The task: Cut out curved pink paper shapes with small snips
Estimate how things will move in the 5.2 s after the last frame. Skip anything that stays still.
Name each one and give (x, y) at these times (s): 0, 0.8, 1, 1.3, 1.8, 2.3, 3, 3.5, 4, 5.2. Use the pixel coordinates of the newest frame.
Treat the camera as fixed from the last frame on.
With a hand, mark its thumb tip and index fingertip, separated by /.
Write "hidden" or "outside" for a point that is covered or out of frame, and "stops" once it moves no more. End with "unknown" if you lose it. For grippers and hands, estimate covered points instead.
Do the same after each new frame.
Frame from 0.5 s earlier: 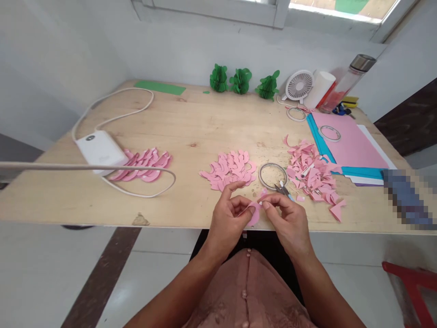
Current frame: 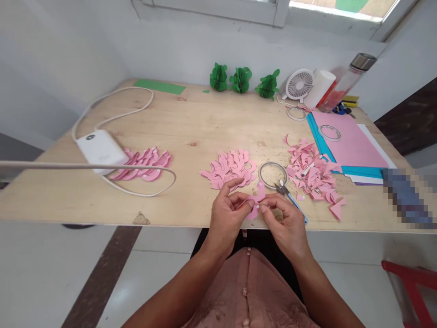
curved pink paper cutout: (257, 200) (261, 206) (262, 207) (262, 209) (262, 209) (261, 210) (261, 211) (261, 211) (264, 203) (264, 208)
left hand: (258, 201)/(244, 181) (263, 206)/(251, 185) (264, 207)/(252, 186) (264, 208)/(253, 186) (265, 207)/(252, 186) (266, 208)/(252, 187) (265, 209)/(252, 189) (266, 209)/(252, 189) (264, 207)/(250, 186) (260, 219)/(248, 194)
right hand: (263, 207)/(260, 213) (269, 211)/(265, 210) (269, 211)/(265, 210) (269, 212)/(265, 211) (269, 214)/(265, 216) (267, 216)/(264, 217) (268, 216)/(264, 218) (268, 217)/(263, 217) (278, 215)/(273, 211) (273, 213)/(265, 223)

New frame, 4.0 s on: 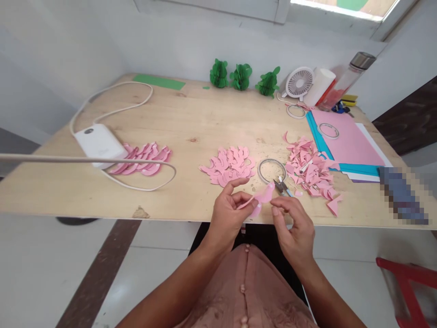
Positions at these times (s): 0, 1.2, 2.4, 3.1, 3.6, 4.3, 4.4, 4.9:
curved pink paper cutout: (263, 198) (263, 202) (119, 162) (130, 156) (139, 160) hidden hidden hidden
left hand: (263, 200)/(249, 181) (259, 212)/(248, 188) (141, 174)/(132, 157) (150, 168)/(144, 152) (153, 166)/(148, 157) (212, 183)/(212, 178) (240, 193)/(241, 188) (257, 196)/(256, 193)
right hand: (277, 209)/(271, 205) (272, 207)/(264, 217) (258, 212)/(254, 210) (256, 213)/(253, 211) (255, 215)/(249, 217) (265, 208)/(257, 211) (268, 203)/(261, 203) (262, 196)/(256, 193)

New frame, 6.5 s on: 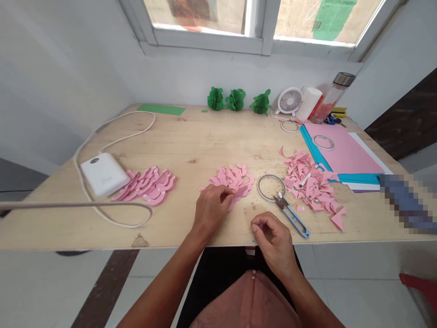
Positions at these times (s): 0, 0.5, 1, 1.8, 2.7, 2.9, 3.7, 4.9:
curved pink paper cutout: (231, 199) (229, 199) (226, 198) (259, 225) (257, 231) stops
left hand: (230, 195)/(234, 195) (227, 194)/(231, 194) (225, 195)/(229, 199) (258, 223)/(256, 218) (262, 224)/(262, 221) (262, 222)/(263, 221) (261, 222)/(262, 223) (258, 222)/(259, 224)
right hand: (256, 227)/(253, 231) (255, 227)/(253, 231) (255, 225)/(253, 228) (266, 215)/(265, 217) (264, 218)/(263, 221) (264, 221)/(262, 222) (265, 222)/(262, 224) (267, 221)/(260, 221)

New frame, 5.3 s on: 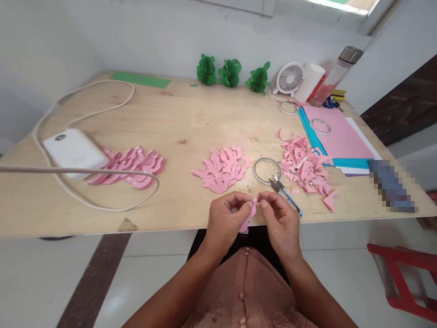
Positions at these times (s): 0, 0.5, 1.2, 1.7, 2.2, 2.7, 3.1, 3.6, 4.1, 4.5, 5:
right hand: (262, 202)/(258, 197) (264, 198)/(264, 202) (282, 179)/(277, 177) (280, 182)/(278, 180) (279, 182)/(279, 182) (278, 183)/(278, 181) (278, 182)/(277, 179) (278, 182)/(277, 180) stops

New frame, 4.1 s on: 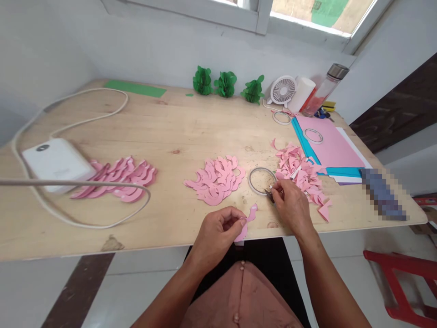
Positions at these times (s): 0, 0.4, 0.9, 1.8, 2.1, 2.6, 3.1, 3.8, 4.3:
left hand: (247, 221)/(246, 226) (247, 221)/(246, 226) (247, 221)/(246, 227) (247, 221)/(246, 227) (247, 221)/(246, 227) (246, 222)/(245, 227) (246, 222)/(245, 227) (245, 220)/(244, 224) (248, 210)/(249, 215)
right hand: (276, 190)/(274, 192) (275, 190)/(274, 194) (277, 190)/(274, 191) (275, 190)/(274, 194) (275, 189)/(274, 193) (276, 190)/(275, 194) (278, 191)/(277, 192) (289, 185)/(289, 187) (260, 216)/(259, 222)

